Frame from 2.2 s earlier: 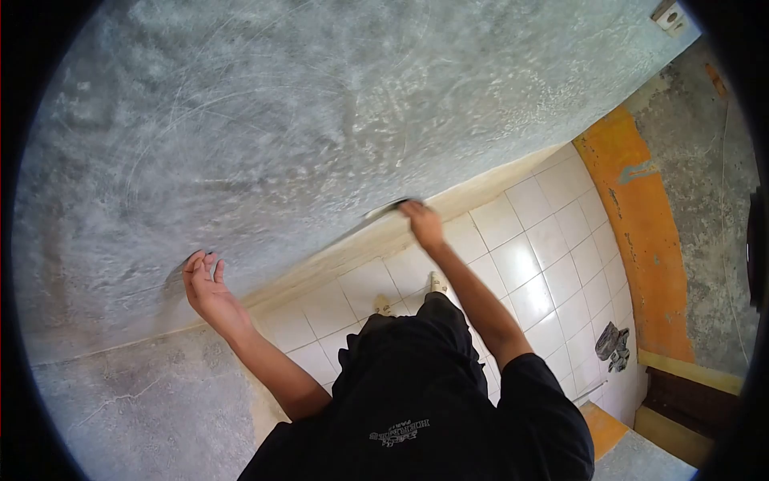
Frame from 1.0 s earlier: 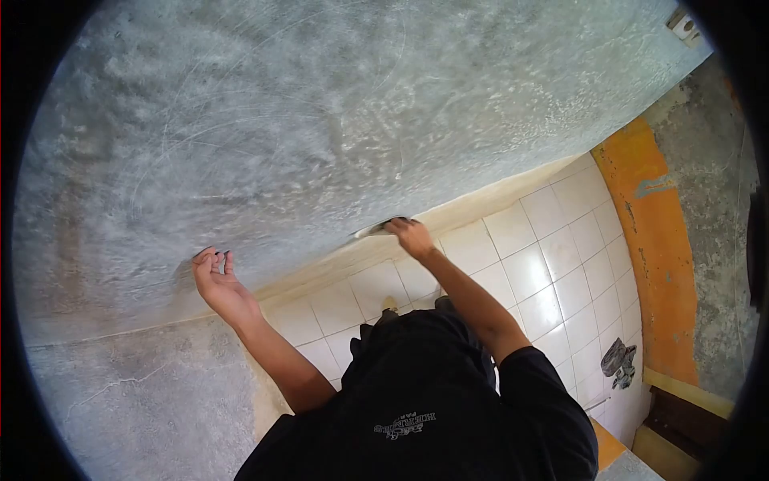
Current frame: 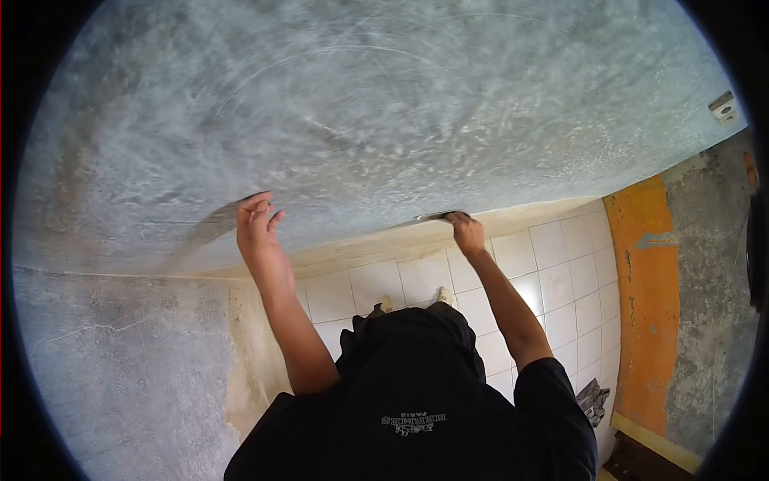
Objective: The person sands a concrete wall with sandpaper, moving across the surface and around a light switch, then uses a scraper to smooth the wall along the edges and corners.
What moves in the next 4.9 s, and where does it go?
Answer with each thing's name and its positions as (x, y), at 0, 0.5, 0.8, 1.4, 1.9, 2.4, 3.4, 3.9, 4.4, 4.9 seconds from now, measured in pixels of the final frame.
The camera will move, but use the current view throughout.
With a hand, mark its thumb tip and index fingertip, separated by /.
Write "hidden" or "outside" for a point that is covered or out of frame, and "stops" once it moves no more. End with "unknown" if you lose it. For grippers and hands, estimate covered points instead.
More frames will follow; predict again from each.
sheet of sandpaper: (441, 216) (417, 220) (378, 224) (369, 223) (358, 220) (316, 215) (463, 216) (480, 207) (439, 214) (374, 226)
left hand: (262, 207)/(267, 196) (225, 226)/(235, 215) (208, 232)/(214, 221) (207, 228)/(217, 220) (205, 229)/(214, 221) (205, 229)/(214, 222) (219, 237)/(226, 226) (216, 231)/(221, 219) (167, 232)/(169, 219) (175, 234)/(176, 222)
right hand: (453, 223)/(445, 219) (432, 227)/(425, 222) (398, 229)/(392, 225) (387, 229)/(378, 225) (378, 229)/(369, 223) (337, 228)/(328, 224) (457, 216)/(459, 213) (473, 204)/(463, 202) (432, 213)/(422, 208) (371, 228)/(364, 221)

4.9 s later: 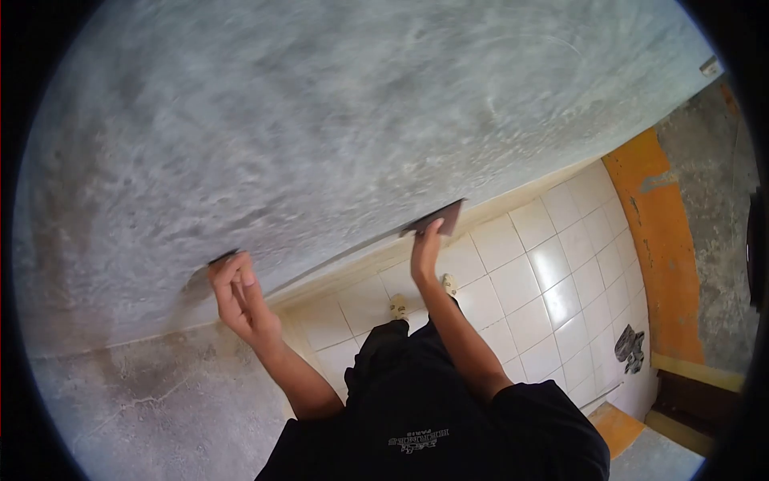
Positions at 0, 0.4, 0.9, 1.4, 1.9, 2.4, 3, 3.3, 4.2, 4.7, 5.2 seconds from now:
sheet of sandpaper: (439, 219) (385, 245) (439, 221) (413, 230) (400, 238) (436, 219) (453, 214) (366, 251) (410, 237) (420, 234) (419, 229)
left hand: (245, 271)/(243, 255) (262, 272)/(260, 254) (259, 276)/(260, 259) (259, 276)/(260, 260) (258, 277)/(260, 262) (255, 276)/(258, 264) (250, 278)/(254, 266) (250, 275)/(255, 267) (245, 278)/(251, 269) (243, 273)/(250, 263) (247, 275)/(255, 262)
right hand: (439, 221)/(424, 217) (383, 247)/(368, 251) (446, 215)/(433, 202) (417, 226)/(408, 216) (421, 227)/(423, 216) (444, 216)/(434, 211) (461, 210)/(461, 196) (390, 236)/(374, 231) (418, 231)/(409, 224) (432, 224)/(420, 220) (434, 220)/(417, 217)

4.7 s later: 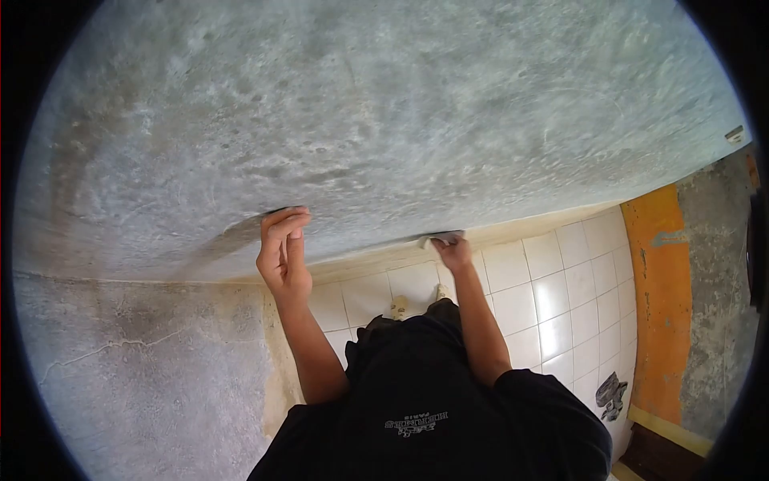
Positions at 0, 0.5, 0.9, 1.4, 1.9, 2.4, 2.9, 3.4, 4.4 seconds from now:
sheet of sandpaper: (443, 238) (444, 233) (459, 227) (456, 232) (453, 232) (452, 232) (453, 232) (456, 232) (461, 229)
left hand: (295, 227)/(307, 219) (300, 230)/(313, 219) (359, 232)/(370, 223) (371, 218)/(376, 207) (372, 216)/(379, 206) (377, 219)/(381, 207) (380, 222)/(380, 208) (383, 223)/(381, 207) (375, 223)/(380, 211)
right hand: (456, 231)/(445, 225) (459, 227)/(445, 221) (478, 223)/(466, 217) (472, 228)/(461, 224) (473, 228)/(460, 219) (471, 230)/(458, 222) (472, 229)/(460, 222) (474, 228)/(460, 221) (481, 223)/(467, 213)

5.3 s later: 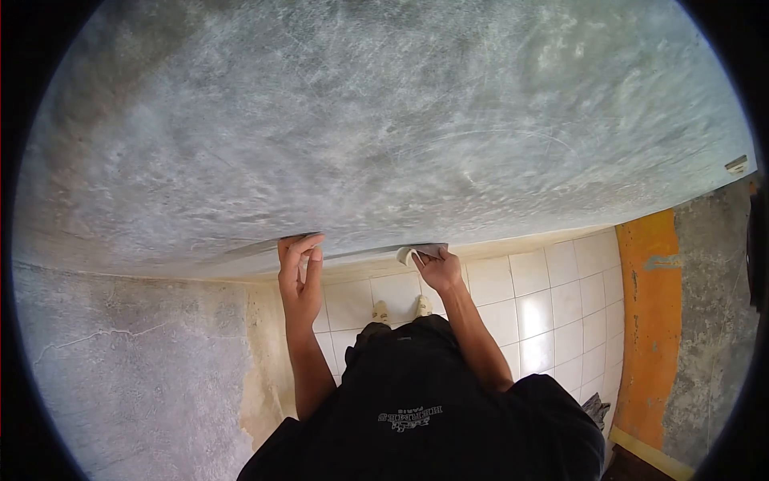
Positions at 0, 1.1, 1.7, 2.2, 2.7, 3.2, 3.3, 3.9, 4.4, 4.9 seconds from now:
sheet of sandpaper: (422, 251) (421, 250) (421, 252) (440, 249) (423, 251) (427, 251) (423, 252) (435, 249) (425, 252) (411, 252)
right hand: (443, 248)/(429, 239) (441, 246)/(426, 240) (441, 247)/(426, 243) (456, 246)/(442, 241) (442, 248)/(427, 243) (442, 247)/(427, 242) (447, 247)/(431, 242) (452, 247)/(436, 242) (444, 247)/(430, 242) (430, 247)/(414, 244)

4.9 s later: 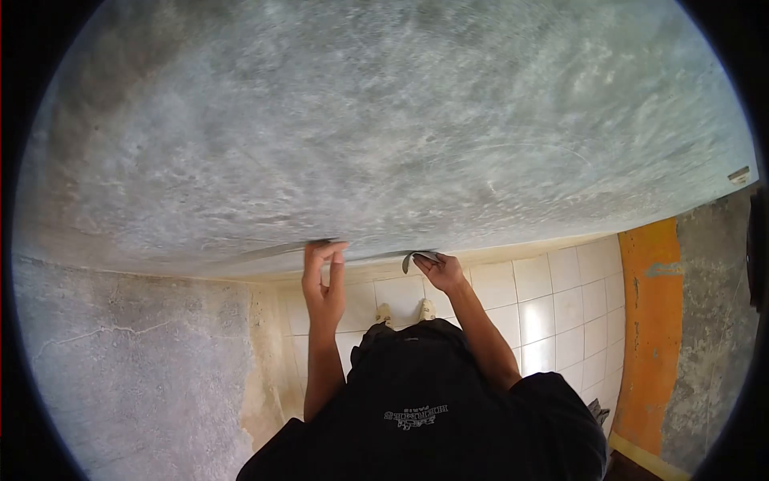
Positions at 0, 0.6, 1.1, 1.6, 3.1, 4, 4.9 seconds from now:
sheet of sandpaper: (419, 256) (401, 258) (398, 262) (396, 261) (370, 267) (358, 267) (347, 270)
left hand: (345, 256)/(349, 247) (396, 256)/(399, 250) (400, 259)/(398, 249) (397, 260)/(404, 255) (371, 265)/(372, 263) (358, 266)/(359, 265) (348, 267)/(349, 264)
right hand: (438, 251)/(423, 248) (412, 256)/(402, 257) (423, 263)/(414, 261) (410, 268)/(412, 273) (427, 251)/(486, 224) unknown

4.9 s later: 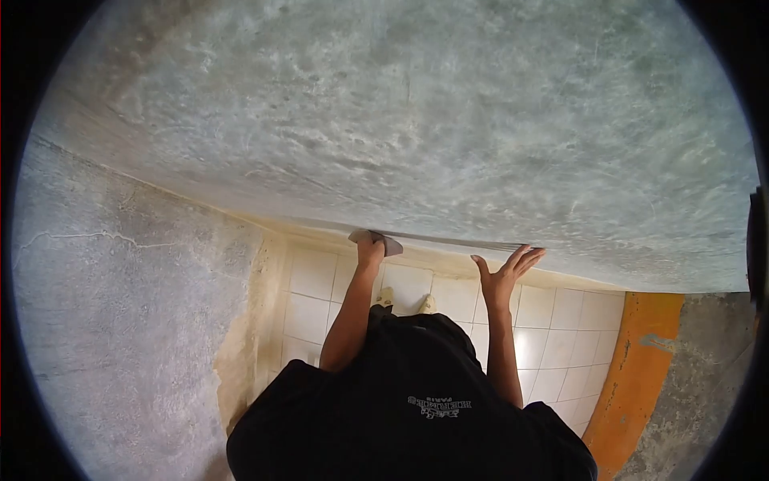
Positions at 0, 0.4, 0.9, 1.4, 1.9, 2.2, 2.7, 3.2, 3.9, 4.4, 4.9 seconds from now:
sheet of sandpaper: (377, 243) (376, 241) (387, 246) (407, 250) (417, 252) (427, 254) (437, 257) (440, 257) (437, 256) (429, 255) (420, 252)
left hand: (379, 240)/(381, 238) (378, 241)/(376, 234) (390, 240)/(388, 237) (406, 243)/(407, 244) (417, 242)/(419, 244) (426, 246)/(427, 249) (438, 253)/(439, 252) (437, 253)/(443, 253) (435, 251)/(448, 252) (429, 250)/(437, 250) (418, 246)/(422, 247)
right hand: (474, 257)/(530, 243) (477, 255)/(530, 242) (476, 255)/(530, 243) (481, 257)/(536, 246) (510, 267)/(556, 258) (542, 262)/(585, 266) (557, 267)/(585, 263) (546, 259)/(560, 255) (549, 261)/(556, 258) (547, 260)/(553, 255) (527, 257)/(527, 251)

